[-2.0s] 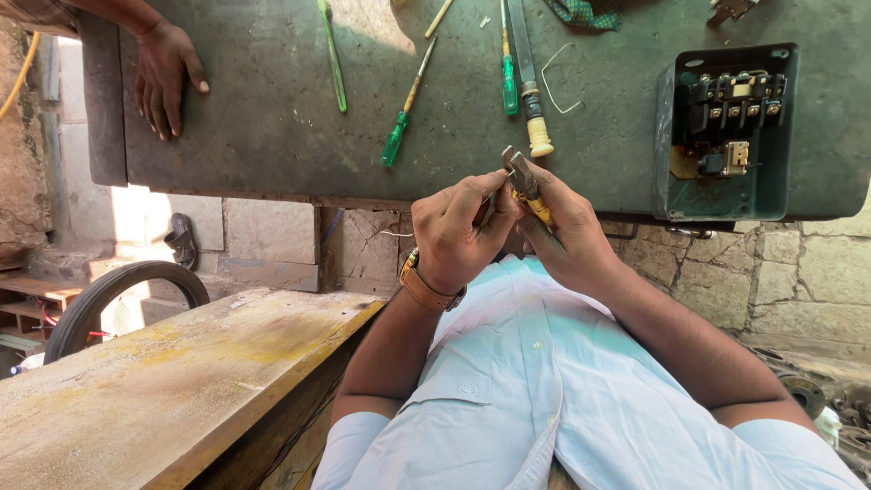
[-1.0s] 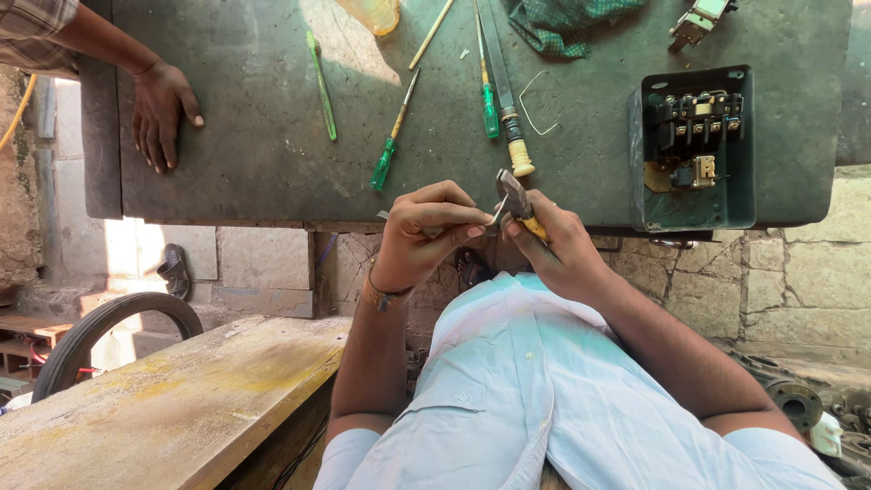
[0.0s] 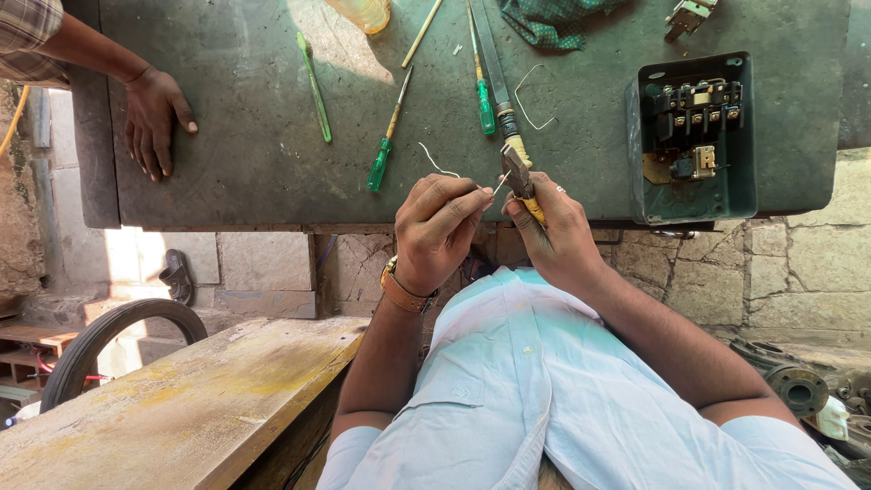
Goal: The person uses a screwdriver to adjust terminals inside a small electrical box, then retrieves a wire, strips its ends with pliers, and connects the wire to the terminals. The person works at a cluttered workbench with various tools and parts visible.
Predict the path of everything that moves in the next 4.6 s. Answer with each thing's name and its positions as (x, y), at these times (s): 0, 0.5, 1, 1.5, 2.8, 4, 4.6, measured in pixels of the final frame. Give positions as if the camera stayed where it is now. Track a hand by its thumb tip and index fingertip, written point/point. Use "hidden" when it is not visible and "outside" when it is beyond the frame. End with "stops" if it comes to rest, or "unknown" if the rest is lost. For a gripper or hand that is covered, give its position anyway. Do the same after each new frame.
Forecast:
pliers with red and yellow handles: (527, 197) (524, 187) (518, 128) (519, 133) (511, 148) (492, 146) (528, 118)
long white wire: (495, 189) (494, 183) (511, 186) (540, 184) (477, 188) (439, 118) (369, 149)
left hand: (491, 201)/(488, 191) (488, 193)/(482, 186) (469, 132)/(465, 128) (500, 163)/(488, 132) (472, 149)/(466, 131) (439, 148)/(446, 189) (371, 216)/(397, 249)
right hand: (509, 205)/(512, 196) (507, 194)/(509, 180) (504, 139)/(507, 110) (503, 142)/(507, 117) (497, 157)/(497, 132) (497, 160)/(505, 150) (533, 128)/(522, 133)

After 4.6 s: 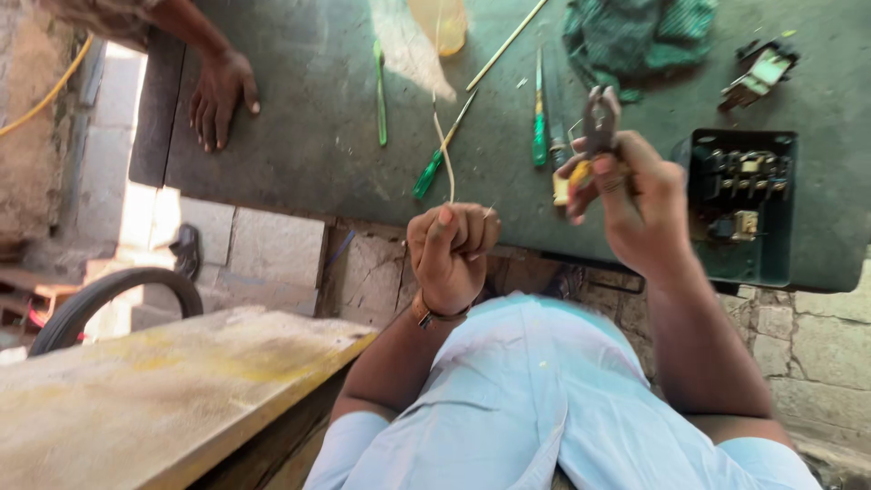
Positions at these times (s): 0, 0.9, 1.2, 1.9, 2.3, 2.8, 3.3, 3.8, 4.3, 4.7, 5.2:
pliers with red and yellow handles: (593, 152) (579, 193) (576, 196) (597, 186) (599, 190) (595, 192) (595, 192) (593, 195) (601, 189) (600, 188) (597, 195)
long white wire: (445, 152) (487, 152) (534, 154) (567, 190) (568, 191) (563, 194) (563, 193) (563, 192) (564, 196) (563, 196) (557, 198)
left hand: (436, 214)/(447, 252) (462, 210)/(477, 241) (493, 224)/(499, 254) (527, 240)/(519, 266) (527, 241)/(518, 266) (527, 242)/(517, 267) (530, 241)/(516, 264) (529, 240)/(517, 264) (528, 240)/(517, 265) (529, 243)/(515, 266) (523, 229)/(504, 248)
right hand: (598, 162)/(583, 166) (570, 189)/(558, 179) (561, 206)/(554, 169) (575, 192)/(576, 165) (576, 195)/(578, 164) (573, 197)/(577, 161) (572, 196)/(576, 158) (571, 199)/(574, 158) (579, 192)/(584, 155) (576, 193)/(584, 162) (554, 207)/(577, 216)

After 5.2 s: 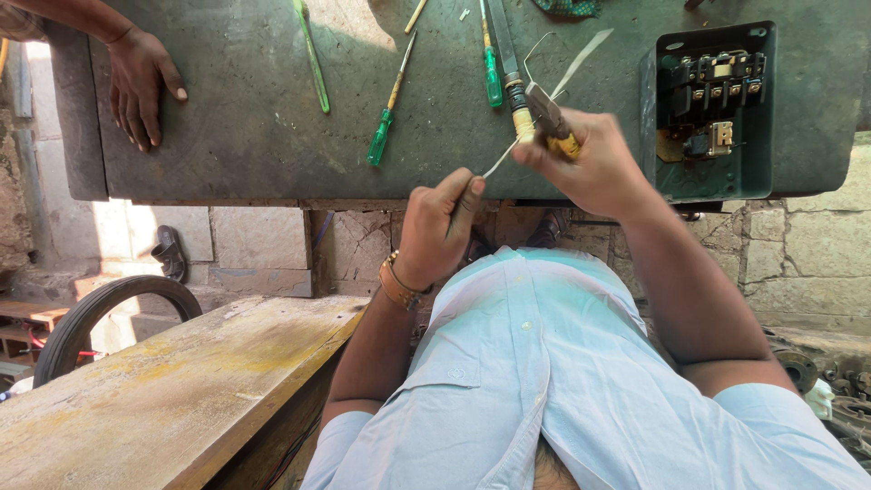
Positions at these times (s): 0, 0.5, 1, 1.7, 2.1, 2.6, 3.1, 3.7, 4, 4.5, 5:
pliers with red and yellow handles: (558, 132) (494, 118) (497, 125) (512, 146) (492, 171) (488, 178) (489, 168) (515, 154) (505, 169) (510, 162) (514, 155)
long white wire: (514, 143) (451, 143) (460, 168) (482, 165) (469, 161) (475, 161) (479, 160) (480, 187) (492, 192) (476, 195) (479, 191)
left hand: (481, 184)/(466, 207) (441, 182)/(448, 204) (451, 197)/(455, 199) (476, 173)/(477, 170) (464, 174)/(465, 151) (476, 176)/(465, 148) (481, 167)/(477, 157) (481, 202)/(490, 188) (491, 219)/(494, 194) (476, 182)/(464, 163) (478, 202)/(472, 161)
right hand: (514, 153)/(541, 158) (482, 130)/(484, 111) (471, 134)/(473, 134) (494, 144)/(494, 156) (480, 174)/(484, 162) (485, 179)/(479, 157) (489, 169)/(485, 147) (496, 148)/(497, 142) (487, 176)/(481, 173) (486, 159)/(491, 155) (491, 153)/(500, 150)

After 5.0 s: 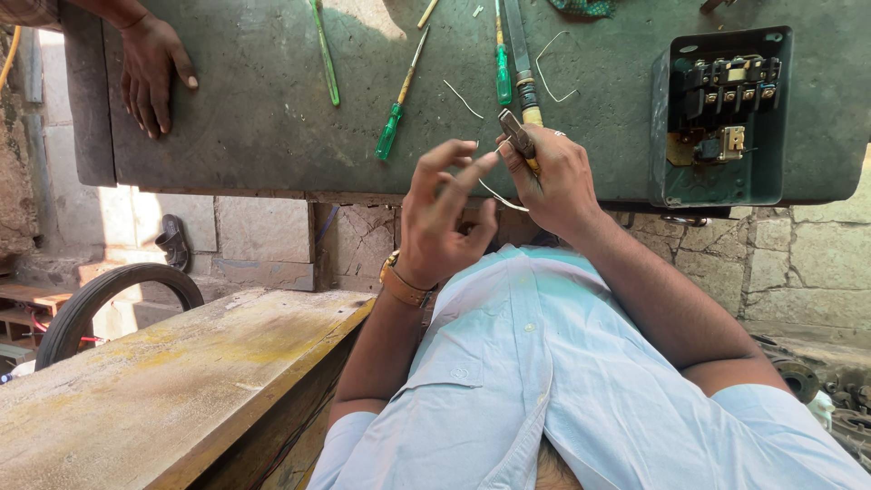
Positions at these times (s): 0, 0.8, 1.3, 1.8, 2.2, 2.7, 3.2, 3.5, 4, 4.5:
pliers with red and yellow handles: (525, 151) (522, 150) (508, 141) (493, 158) (529, 74) (474, 138) stops
long white wire: (487, 188) (476, 173) (474, 189) (475, 204) (426, 232) (387, 235) (364, 226) (352, 233) (360, 234) (502, 200)
green screwdriver with yellowish sleeved shaft: (400, 98) (400, 98) (400, 98) (400, 98) (400, 98) (400, 98) (400, 98) (400, 98) (457, 87) outside
left hand: (487, 198)/(483, 157) (483, 183)/(454, 155) (469, 171)/(489, 183) (480, 207)/(481, 217) (439, 243)/(436, 252) (385, 252)/(399, 259) (367, 234)/(365, 261) (357, 238)/(346, 269) (379, 238)/(376, 243) (522, 210)/(525, 200)
right hand: (501, 150)/(509, 148) (499, 148)/(507, 148) (495, 152)/(506, 146) (491, 174)/(495, 163) (508, 41)/(500, 45) (466, 147)/(483, 162) (472, 116)/(469, 103) (426, 136)/(399, 116) (457, 104)/(466, 80) outside

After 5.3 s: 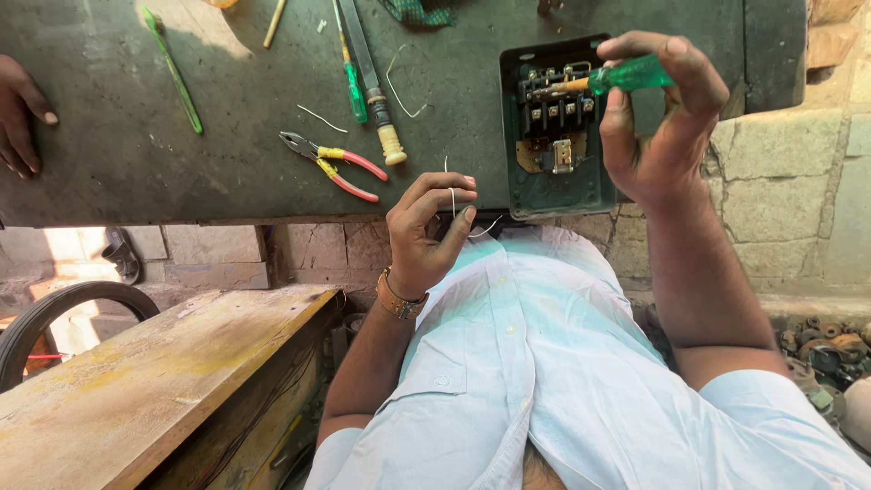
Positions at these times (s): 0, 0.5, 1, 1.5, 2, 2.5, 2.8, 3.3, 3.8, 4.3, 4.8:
long white wire: (453, 201) (450, 195) (447, 197) (471, 206) (495, 184) (491, 205) (493, 163) (507, 166) (515, 173) (523, 181) (523, 181)
green screwdriver with yellowish sleeved shaft: (592, 83) (575, 84) (555, 86) (560, 78) (637, 176) (600, 178) (599, 193) (584, 215) (573, 238) (608, 244) (610, 245)
left hand: (470, 207)/(471, 196) (466, 201)/(467, 190) (465, 204)/(466, 191) (464, 189)/(477, 183) (484, 174)/(483, 178) (454, 211)/(468, 199) (404, 135)/(411, 122) (480, 150)/(484, 133) (486, 142)/(494, 132) (485, 148)/(485, 151) (483, 159)/(485, 157)
right hand: (620, 81)/(669, 48) (601, 84)/(627, 55) (574, 104)/(590, 71) (588, 65)/(594, 30) (517, 210)/(508, 169) (524, 204)/(514, 196) (544, 175)/(544, 168) (533, 209)/(535, 193) (538, 226)/(540, 207) (539, 224)/(543, 209) (544, 221)/(548, 207)

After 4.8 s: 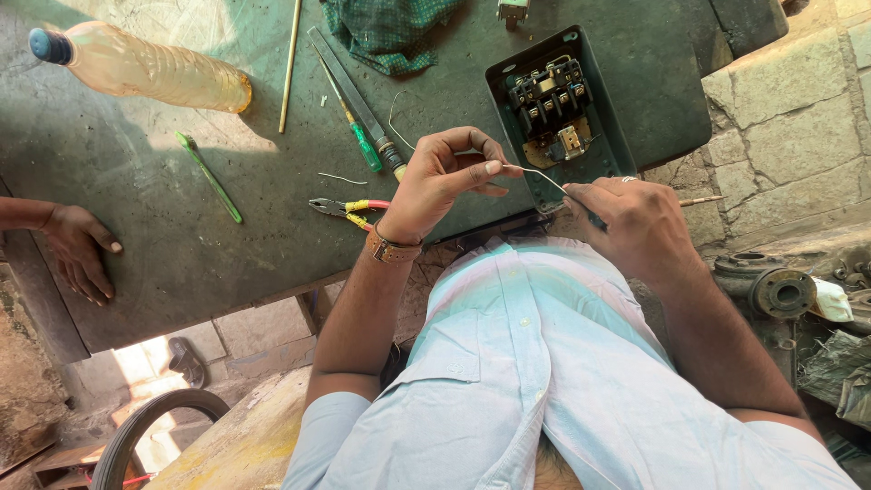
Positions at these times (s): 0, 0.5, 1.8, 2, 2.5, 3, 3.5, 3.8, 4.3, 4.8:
long white wire: (540, 174) (534, 183) (618, 146) (620, 152) (608, 144) (598, 144) (525, 180) (516, 159) stops
green screwdriver with yellowish sleeved shaft: (645, 210) (643, 205) (610, 184) (590, 195) (584, 200) (576, 194) (580, 190) (584, 188) (584, 196) (575, 207)
left hand: (497, 164)/(499, 162) (501, 184)/(501, 189) (514, 206)/(514, 211) (517, 203)/(515, 207) (520, 204)/(524, 206) (511, 198)/(511, 203) (481, 172)/(481, 182) (475, 159)/(496, 134) (498, 144)/(499, 131) (510, 142)/(509, 134)
right hand: (572, 207)/(571, 192) (571, 198)/(567, 182) (536, 211)/(530, 192) (531, 213)/(531, 194) (529, 213)/(532, 197) (525, 206)/(526, 184) (532, 196)/(527, 167) (538, 189)/(533, 176) stops

